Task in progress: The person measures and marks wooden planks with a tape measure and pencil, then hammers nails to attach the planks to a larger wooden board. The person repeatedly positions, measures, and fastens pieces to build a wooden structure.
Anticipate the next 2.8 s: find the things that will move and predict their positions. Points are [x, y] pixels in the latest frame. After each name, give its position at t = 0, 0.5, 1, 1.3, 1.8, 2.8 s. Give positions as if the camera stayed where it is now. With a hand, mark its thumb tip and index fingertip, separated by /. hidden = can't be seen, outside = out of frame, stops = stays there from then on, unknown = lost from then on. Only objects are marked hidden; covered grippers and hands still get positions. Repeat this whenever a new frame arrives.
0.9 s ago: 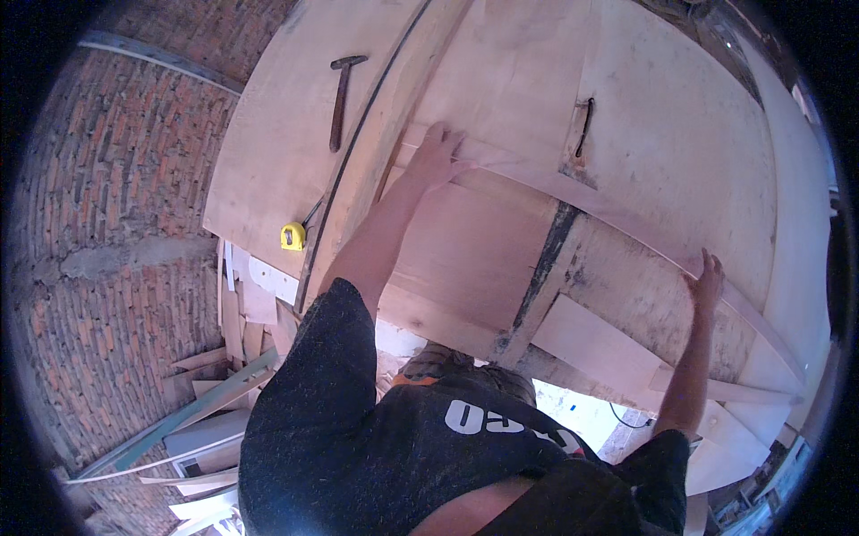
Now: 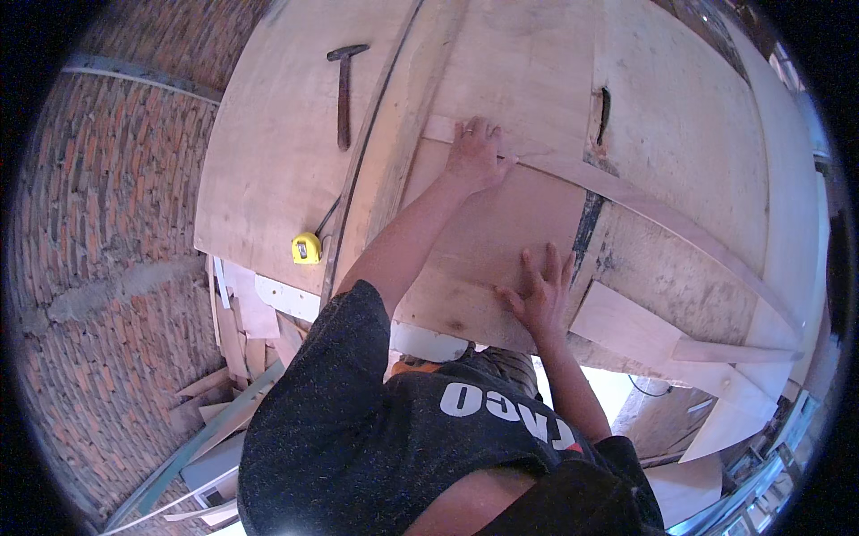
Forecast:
long thin plywood strip: [620, 192] [635, 196] [633, 183] [637, 167] [639, 152] [706, 197]
rectangular reddish plywood panel: [503, 234] [494, 220] [500, 207] [508, 186] [506, 161] [492, 223]
left hand: [511, 161]/[494, 127] [514, 169]/[491, 128] [517, 154]/[495, 117] [522, 134]/[500, 98] [530, 115]/[506, 83] [495, 180]/[489, 145]
right hand: [503, 292]/[526, 254] [468, 278]/[487, 236] [466, 264]/[486, 220] [473, 242]/[493, 198] [479, 219]/[502, 175] [462, 294]/[477, 251]

